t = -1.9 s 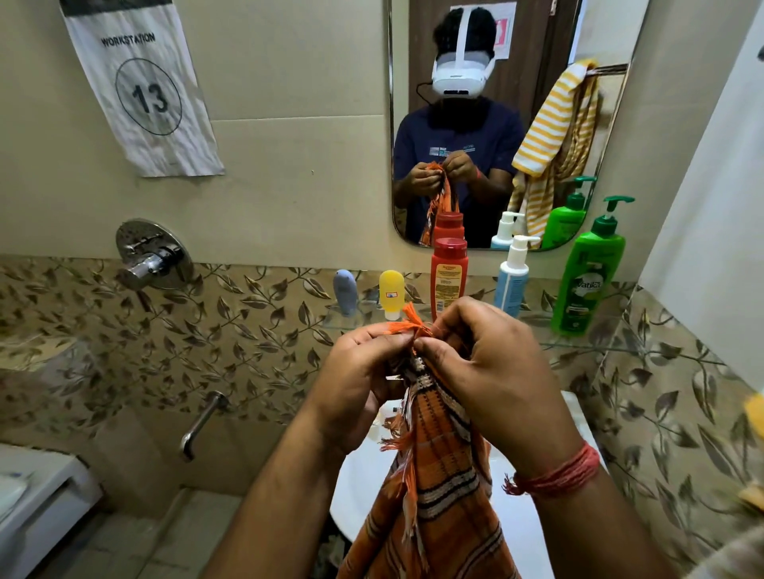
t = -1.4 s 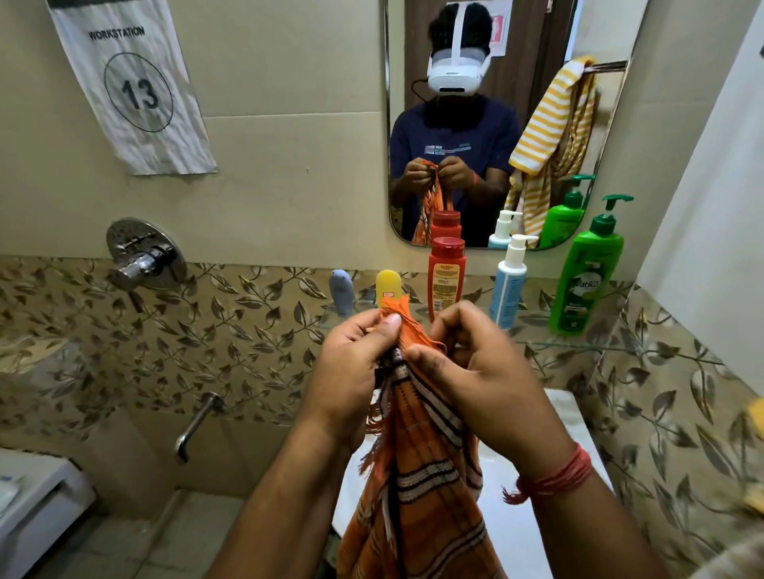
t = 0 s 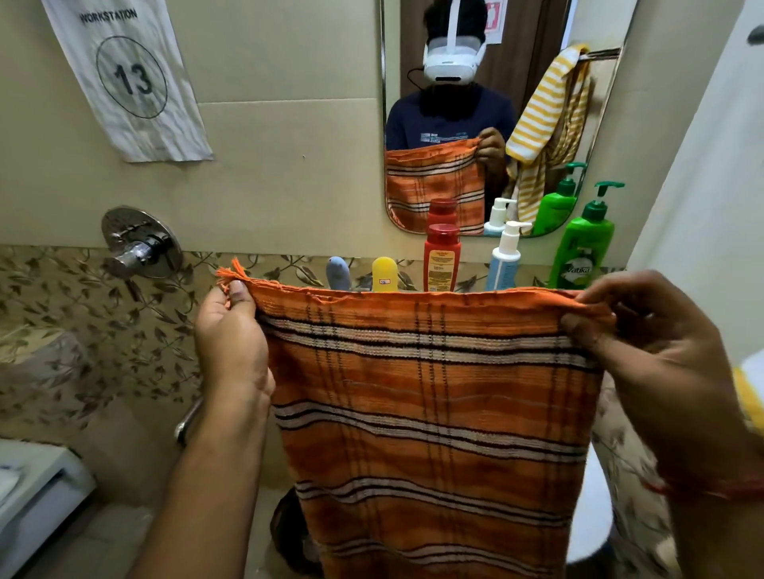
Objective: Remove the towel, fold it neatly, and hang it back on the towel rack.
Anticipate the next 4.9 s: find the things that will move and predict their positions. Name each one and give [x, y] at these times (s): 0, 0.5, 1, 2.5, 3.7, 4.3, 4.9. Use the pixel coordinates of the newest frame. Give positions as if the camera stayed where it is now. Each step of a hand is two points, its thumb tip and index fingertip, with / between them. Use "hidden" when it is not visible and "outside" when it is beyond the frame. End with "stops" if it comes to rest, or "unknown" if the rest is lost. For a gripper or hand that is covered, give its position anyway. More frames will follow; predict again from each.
orange plaid towel: [430, 432] [433, 452] [437, 476] [410, 513] [468, 436] [460, 376] [467, 287]
left hand: [239, 280]/[265, 284] [253, 285]/[273, 298] [257, 282]/[281, 299] [417, 338]/[433, 350] [371, 250]/[383, 270] [379, 187]/[399, 197] [363, 12]/[381, 38]
right hand: [576, 325]/[592, 302] [613, 321]/[619, 304] [628, 328]/[633, 296] [413, 346]/[428, 301] [534, 275]/[551, 238] [560, 201]/[581, 167] [567, 97]/[608, 45]

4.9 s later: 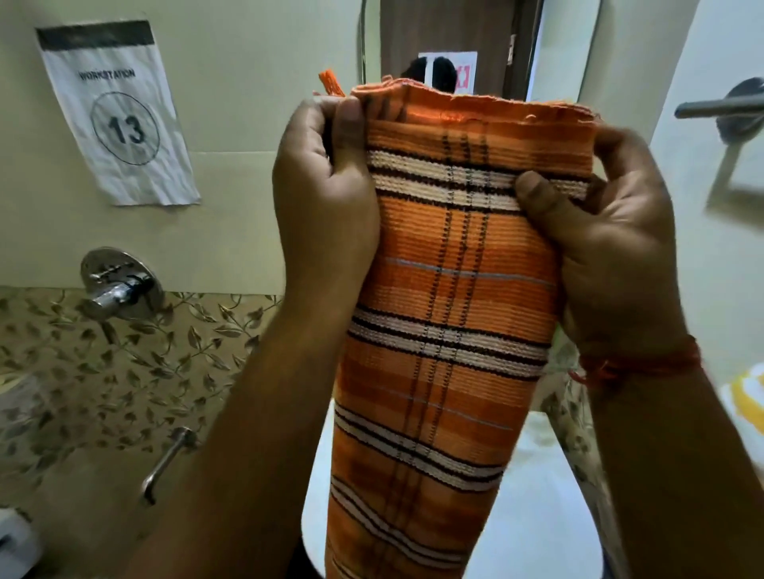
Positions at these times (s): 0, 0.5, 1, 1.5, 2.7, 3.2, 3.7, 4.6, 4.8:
orange plaid towel: [444, 334] [453, 350] [467, 348] [463, 340] [447, 416] [435, 410] [432, 406] [418, 393] [426, 382]
left hand: [347, 100]/[362, 119] [351, 142]/[375, 157] [401, 218]/[321, 143] [427, 194]/[417, 177] [401, 287]/[410, 274] [415, 295]/[374, 258] [394, 295]/[374, 257] [394, 303]/[399, 271] [403, 290]/[402, 261]
right hand: [523, 172]/[554, 130] [518, 183]/[539, 151] [544, 178]/[566, 145] [535, 263]/[534, 226] [497, 311]/[488, 286] [491, 312]/[513, 283] [477, 321]/[501, 262] [474, 345]/[473, 286] [478, 331]/[487, 278]

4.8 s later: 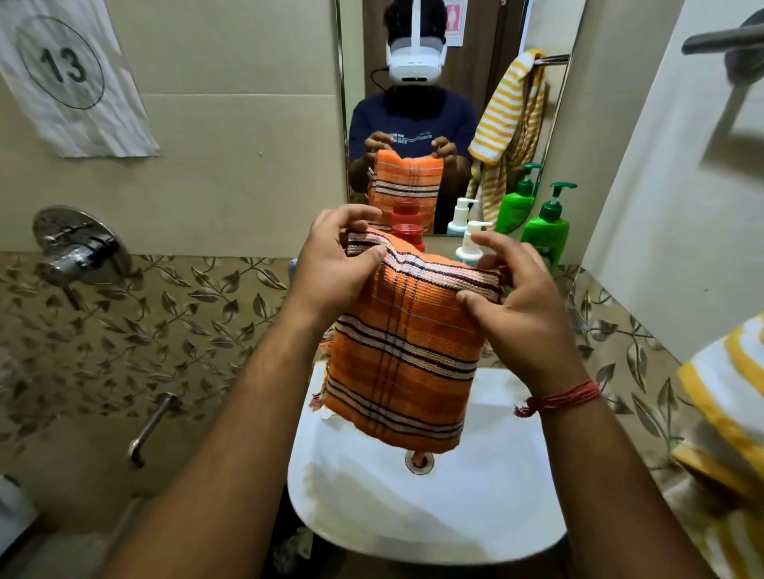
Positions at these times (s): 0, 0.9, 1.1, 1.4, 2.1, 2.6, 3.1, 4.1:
orange plaid towel: [406, 344] [435, 355] [444, 355] [436, 372] [423, 313] [419, 99] outside [701, 69]
left hand: [382, 248]/[381, 216] [378, 241]/[373, 218] [386, 242]/[383, 216] [377, 246]/[377, 224] [383, 232]/[401, 217] [557, 60]/[572, 28] outside outside
right hand: [462, 290]/[472, 233] [491, 289]/[516, 227] [494, 299]/[530, 230] [477, 316]/[506, 246] [494, 254]/[482, 222] [685, 21]/outside outside [759, 83]/outside

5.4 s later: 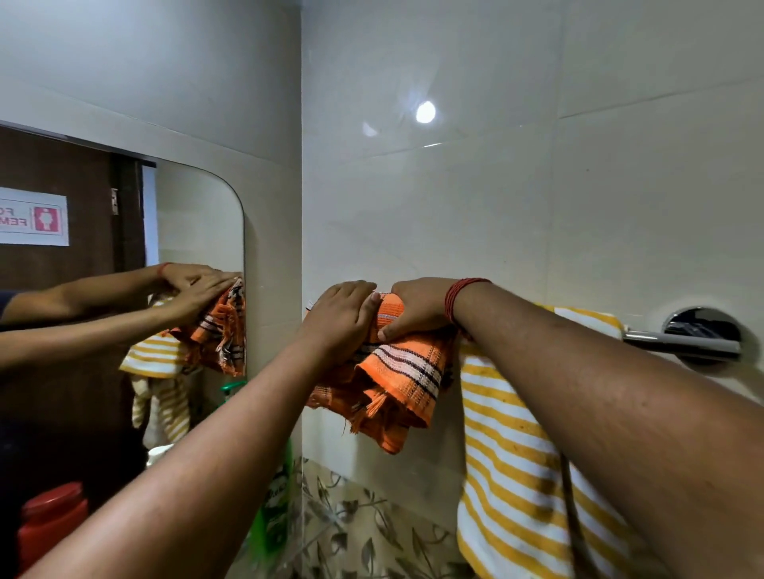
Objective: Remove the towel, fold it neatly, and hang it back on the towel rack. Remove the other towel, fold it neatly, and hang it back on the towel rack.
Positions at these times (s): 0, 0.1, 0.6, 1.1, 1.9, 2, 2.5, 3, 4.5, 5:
yellow and white striped towel: [531, 460] [531, 460] [531, 460] [531, 460] [531, 460] [531, 460] [531, 460] outside outside outside
left hand: [373, 295]/[372, 284] [370, 303]/[364, 281] [245, 369]/[243, 329] [91, 507]/[86, 442] outside outside outside [509, 432]/[510, 413] outside unknown
right hand: [378, 335]/[391, 306] [375, 330]/[393, 295] [273, 356]/[282, 310] [157, 489]/[169, 423] outside outside outside [578, 476]/[561, 422] outside outside

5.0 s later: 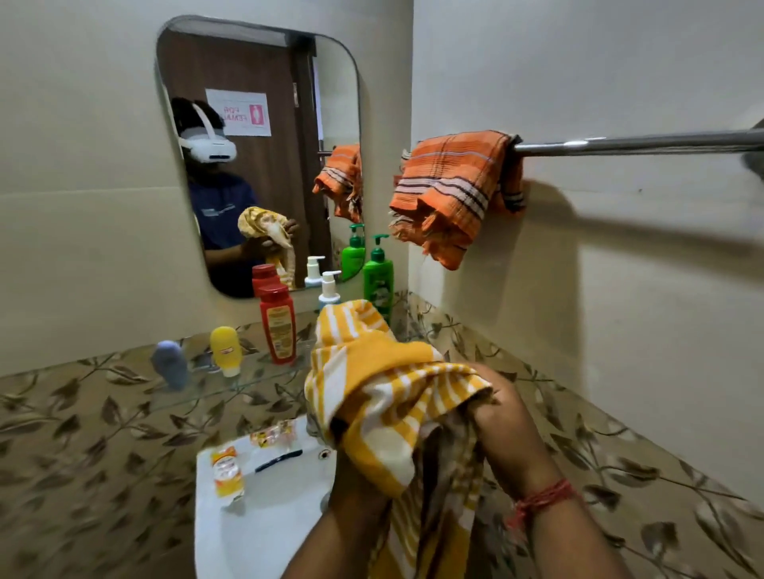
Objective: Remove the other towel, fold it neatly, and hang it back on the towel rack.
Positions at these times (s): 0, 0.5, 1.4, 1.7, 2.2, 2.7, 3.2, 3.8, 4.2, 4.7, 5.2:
yellow and white striped towel: [400, 418] [363, 408] [373, 447] [382, 451] [382, 434] [366, 441] [357, 389] [354, 372] [345, 365] [333, 386] [342, 390]
right hand: [447, 384]/[427, 370] [346, 331]/[338, 312] [339, 336]/[343, 346] [348, 339]/[359, 362] [360, 312]/[355, 333] [340, 347]/[323, 324] [394, 264]/[383, 259] [350, 258]/[358, 275] [355, 268]/[339, 277] [315, 292]/[304, 316] [334, 283]/[321, 305]

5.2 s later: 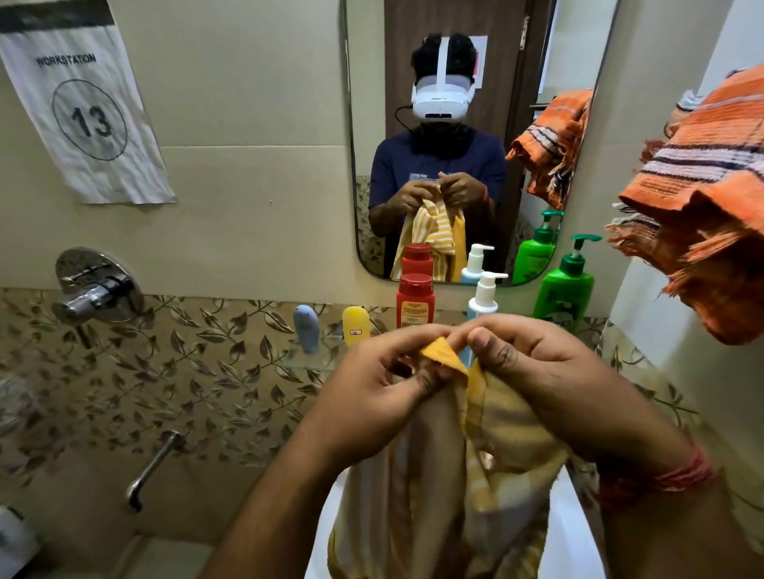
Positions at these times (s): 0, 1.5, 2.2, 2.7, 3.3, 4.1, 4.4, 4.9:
yellow and white striped towel: [448, 472] [415, 420] [397, 428] [401, 436] [387, 447] [390, 529] outside outside
left hand: [448, 366]/[464, 330] [303, 251]/[316, 280] [292, 262]/[297, 275] [372, 276]/[390, 298] [401, 264]/[402, 284] [269, 324]/[283, 344] [119, 362]/[140, 385] [326, 434]/[352, 421]
right hand: [470, 328]/[442, 354] [530, 346]/[493, 323] [534, 371]/[498, 360] [478, 347]/[481, 345] [414, 341]/[383, 317] [438, 380]/[445, 385] [454, 527]/[457, 524] [400, 575]/[374, 576]

